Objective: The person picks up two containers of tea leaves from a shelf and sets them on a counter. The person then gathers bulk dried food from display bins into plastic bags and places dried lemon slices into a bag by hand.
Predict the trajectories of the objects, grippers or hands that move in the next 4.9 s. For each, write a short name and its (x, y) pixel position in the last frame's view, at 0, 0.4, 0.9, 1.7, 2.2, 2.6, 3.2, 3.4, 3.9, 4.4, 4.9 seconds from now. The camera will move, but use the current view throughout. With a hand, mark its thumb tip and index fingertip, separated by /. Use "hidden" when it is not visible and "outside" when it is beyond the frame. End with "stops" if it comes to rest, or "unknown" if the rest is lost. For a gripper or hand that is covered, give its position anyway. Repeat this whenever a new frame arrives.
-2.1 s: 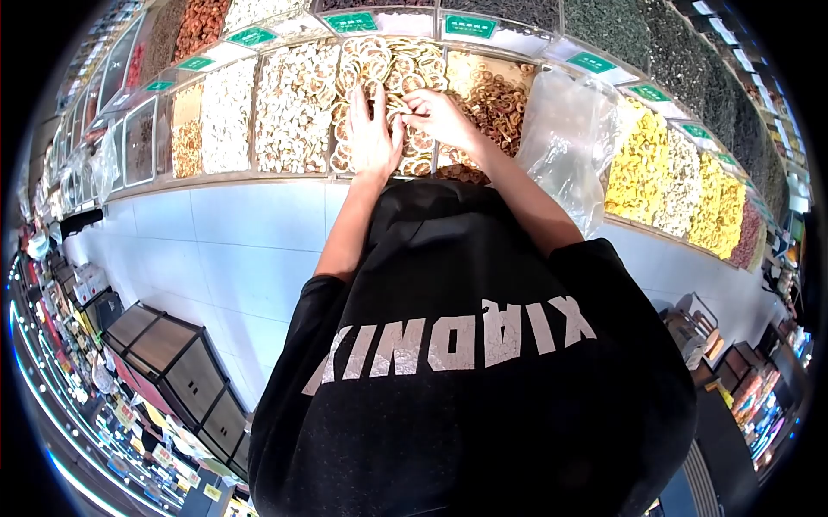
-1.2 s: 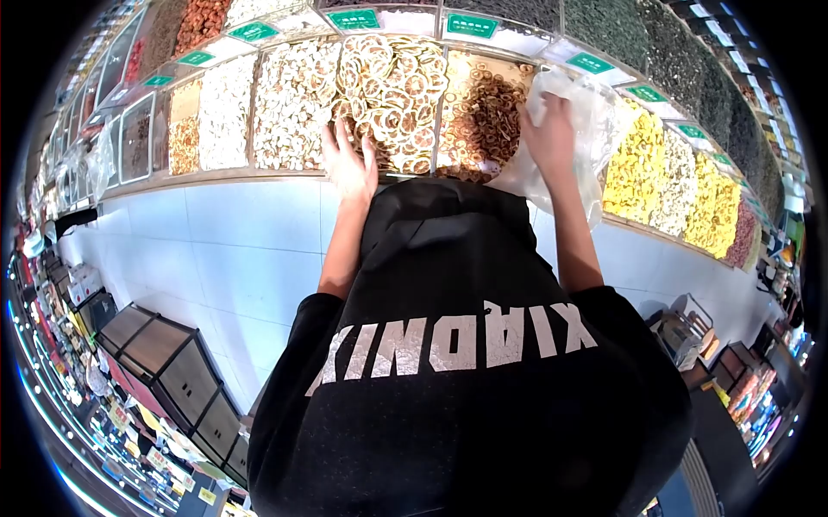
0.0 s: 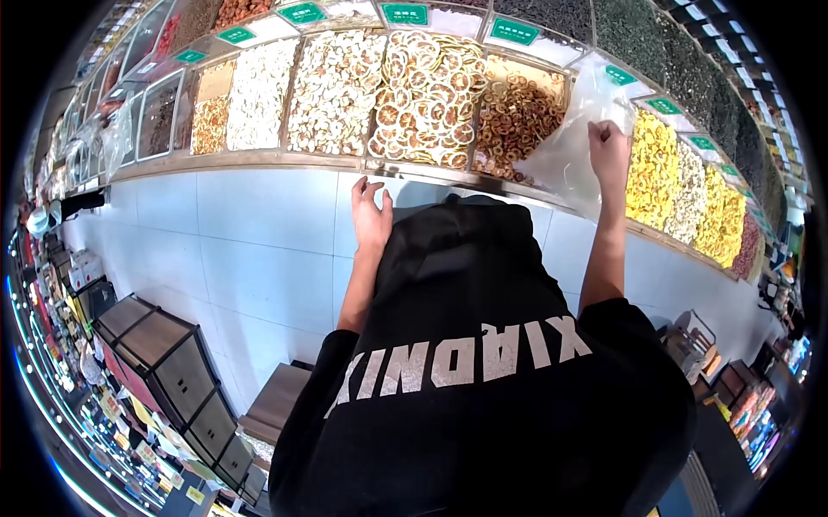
crumpled clear plastic bag: (580, 142) (534, 128) (546, 128) stops
dried lemon slice: hidden hidden hidden (367, 91) (436, 58) hidden hidden hidden hidden hidden hidden
dried lemon slice: hidden hidden hidden (368, 55) (368, 55) (374, 49) (453, 62) (457, 113) hidden hidden hidden
dried lemon slice: hidden hidden hidden hidden hidden hidden (356, 62) (383, 57) hidden hidden hidden
left hand: (386, 193)/(381, 188) (351, 214)/(347, 216) (291, 248)/(290, 242) (285, 180)/(284, 174) (349, 66)/(346, 61) (355, 65)/(353, 51) (358, 69)/(354, 58) (388, 57)/(380, 48) (330, 143)/(328, 152) (241, 151)/(280, 142) (213, 220)/(201, 201)
right hand: (590, 126)/(595, 134) (510, 113)/(522, 113) (367, 148)/(382, 133) (365, 94)/(372, 81) (433, 56)/(452, 54) (379, 59)/(380, 45) (445, 57)/(458, 58) (448, 108)/(461, 115) (478, 136)/(496, 137) (232, 186)/(232, 143) (205, 213)/(206, 229)

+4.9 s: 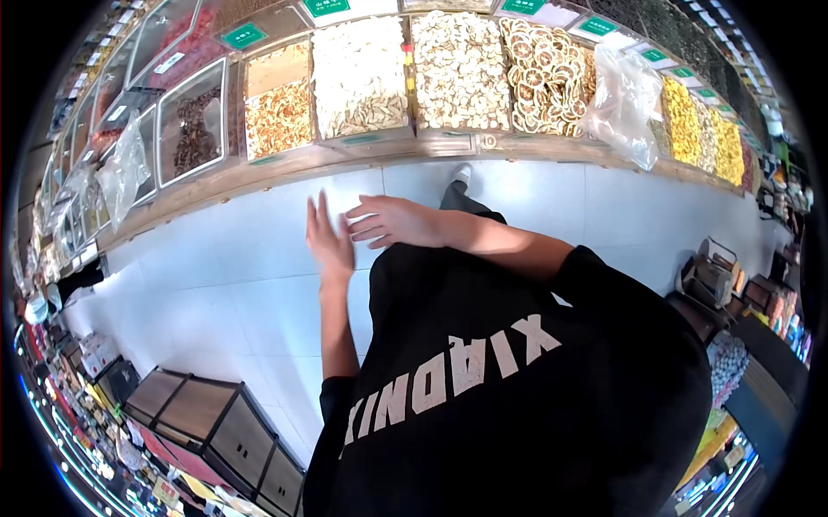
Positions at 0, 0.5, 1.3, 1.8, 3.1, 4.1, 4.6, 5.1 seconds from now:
crumpled clear plastic bag: (624, 101) (624, 101) (634, 84) (323, 349) (276, 79) (254, 87) stops
left hand: (345, 216)/(319, 194) (374, 263)/(370, 259) (392, 266)/(387, 266) (280, 296)/(297, 265) (241, 269)/(246, 277) (151, 242)/(156, 240) (94, 210)/(92, 208) (75, 184)/(76, 182)
right hand: (362, 195)/(348, 224) (514, 182)/(503, 185) (646, 50)/(638, 49) (294, 351)/(296, 352) (204, 98)/(205, 76) (133, 196)/(132, 173) (127, 190)/(122, 169) (126, 179)/(127, 165)

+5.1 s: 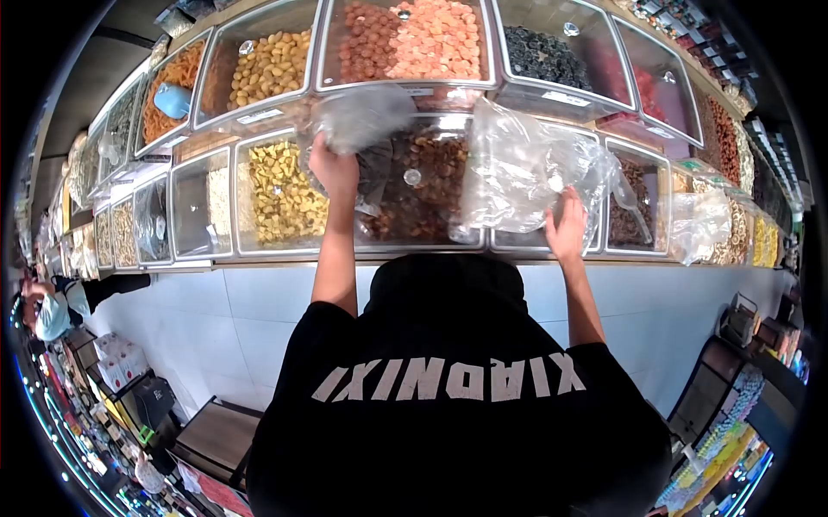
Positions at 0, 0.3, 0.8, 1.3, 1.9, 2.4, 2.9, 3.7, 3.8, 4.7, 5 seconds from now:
clear bag of brown dried food: (356, 136) (301, 163) (281, 181) (328, 215) (479, 300) (520, 329) (510, 305) (478, 280) (492, 275) (668, 280) (668, 270)
flat clear plastic bag: (537, 174) (531, 176) (579, 202) (645, 199) (574, 145) (453, 173) stops
clear square bin lid: (637, 200) (637, 200) (637, 200) (637, 200) (637, 200) (633, 203) (671, 201) (614, 54) stops
left hand: (345, 130)/(339, 125) (265, 149)/(283, 132) (271, 175)/(282, 151) (233, 209)/(243, 198) (362, 318)/(371, 299) (425, 353)/(435, 348) (409, 331)/(413, 307) (393, 301)/(415, 267) (433, 289)/(453, 261) (667, 267)/(659, 271) (652, 247)/(658, 255)
right hand: (549, 210)/(563, 192) (554, 208)/(573, 188) (627, 221)/(637, 218) (673, 246)/(679, 249) (634, 207)/(639, 202) (643, 191)/(655, 191) (687, 210)/(691, 207) (625, 46)/(631, 39) (633, 57)/(648, 48) (681, 254)/(674, 248) (679, 229)/(666, 231)

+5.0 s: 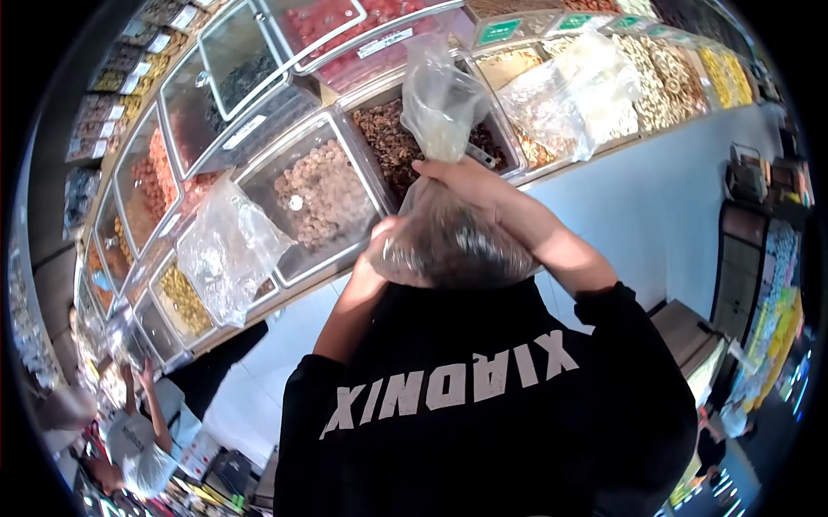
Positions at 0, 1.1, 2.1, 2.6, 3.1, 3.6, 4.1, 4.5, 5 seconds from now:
clear bag of brown dried food: (449, 220) (443, 143) (474, 90) hidden outside outside stops
clear square bin lid: (269, 45) (269, 45) (269, 45) (269, 45) (269, 45) (269, 45) (280, 38) (293, 28) (466, 137)
left hand: (393, 211)/(433, 204) (365, 157)/(367, 155) (271, 62)/(269, 46) unknown
right hand: (412, 162)/(410, 173) (499, 142)/(502, 141) outside unknown

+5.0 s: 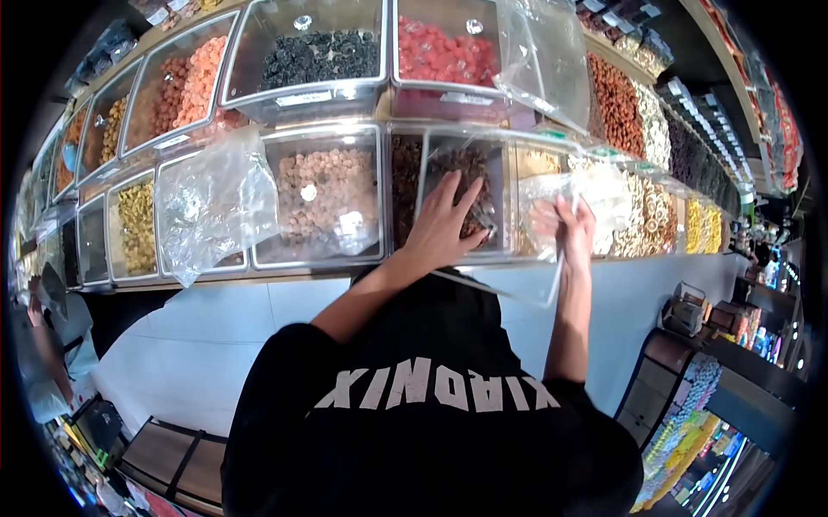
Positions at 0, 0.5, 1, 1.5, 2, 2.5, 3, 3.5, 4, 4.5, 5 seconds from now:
crumpled clear plastic bag: (595, 200) (595, 200) (595, 200) (595, 200) (595, 200) (595, 200) (595, 200) (595, 200) (595, 200) (617, 318) (628, 342)
flat clear plastic bag: (217, 204) (217, 204) (217, 204) (217, 204) (217, 204) (217, 204) (217, 199) (384, 192) (406, 191) stops
clear square bin lid: (494, 213) (450, 190) (451, 192) (475, 193) stops
left hand: (481, 225)/(474, 179) (459, 196)/(461, 191) (455, 196)/(460, 184) (380, 189)/(377, 180) (384, 195)/(380, 196) (374, 189)/(372, 184) (271, 219)/(252, 213) (458, 239)/(453, 217) (459, 312)/(453, 309) (545, 297)/(543, 301) (642, 319)/(638, 317)
right hand: (561, 198)/(557, 198) (506, 171)/(503, 174) (523, 176)/(531, 163) (462, 211)/(470, 190) (460, 190)/(467, 190) (466, 190)/(472, 188) (457, 191)/(468, 183) (449, 267)/(465, 252) (554, 273)/(541, 279) (612, 344)/(610, 336) (595, 374)/(596, 377)

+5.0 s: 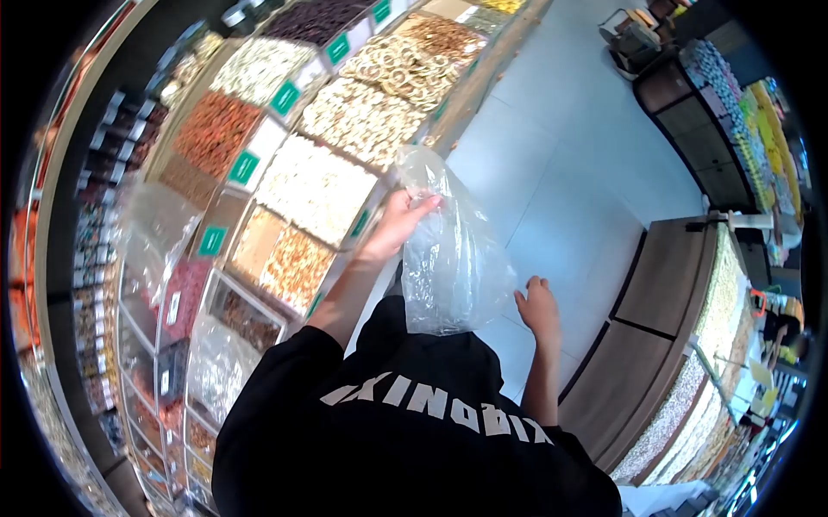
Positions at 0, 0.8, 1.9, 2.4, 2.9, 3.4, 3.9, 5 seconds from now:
crumpled clear plastic bag: (450, 252) (586, 99) (562, 2) outside outside (566, 33) (587, 49) (595, 68)
left hand: (438, 202)/(441, 200) (561, 118)/(562, 114) outside outside outside (562, 37)/(552, 40) (582, 59)/(583, 66) (597, 86)/(595, 92)
right hand: (513, 291)/(525, 286) (589, 139)/(595, 125) (578, 21)/(572, 10) outside outside (569, 25)/(569, 29) (607, 68)/(601, 69) (623, 84)/(616, 85)

